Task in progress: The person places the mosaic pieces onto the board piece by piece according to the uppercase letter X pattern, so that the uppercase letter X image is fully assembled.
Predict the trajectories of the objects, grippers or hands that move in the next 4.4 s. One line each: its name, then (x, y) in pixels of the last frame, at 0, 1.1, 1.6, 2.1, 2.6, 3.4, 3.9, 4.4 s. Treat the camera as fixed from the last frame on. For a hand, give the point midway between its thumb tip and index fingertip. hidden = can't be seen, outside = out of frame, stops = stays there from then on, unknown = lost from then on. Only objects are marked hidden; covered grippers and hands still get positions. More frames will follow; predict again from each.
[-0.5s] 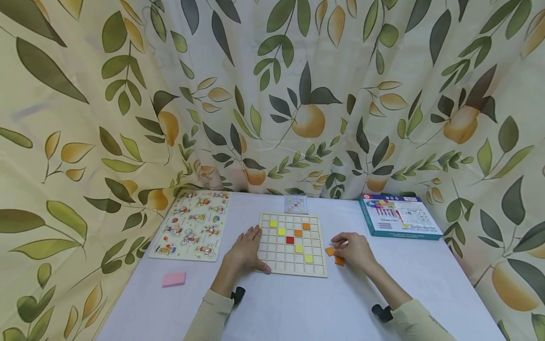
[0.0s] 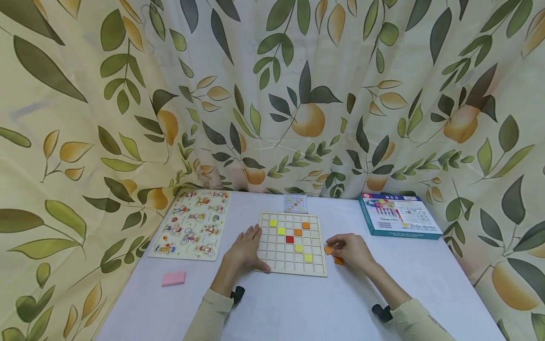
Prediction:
orange square mosaic tile: (329, 250) (313, 242) (293, 243) (283, 245) stops
right hand: (339, 247) (323, 235) (305, 238) (293, 241) (290, 244) (316, 245) (341, 258) (348, 262)

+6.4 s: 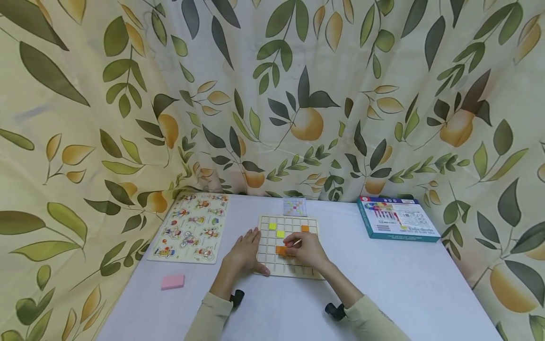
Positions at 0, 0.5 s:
right hand: (295, 247) (283, 250)

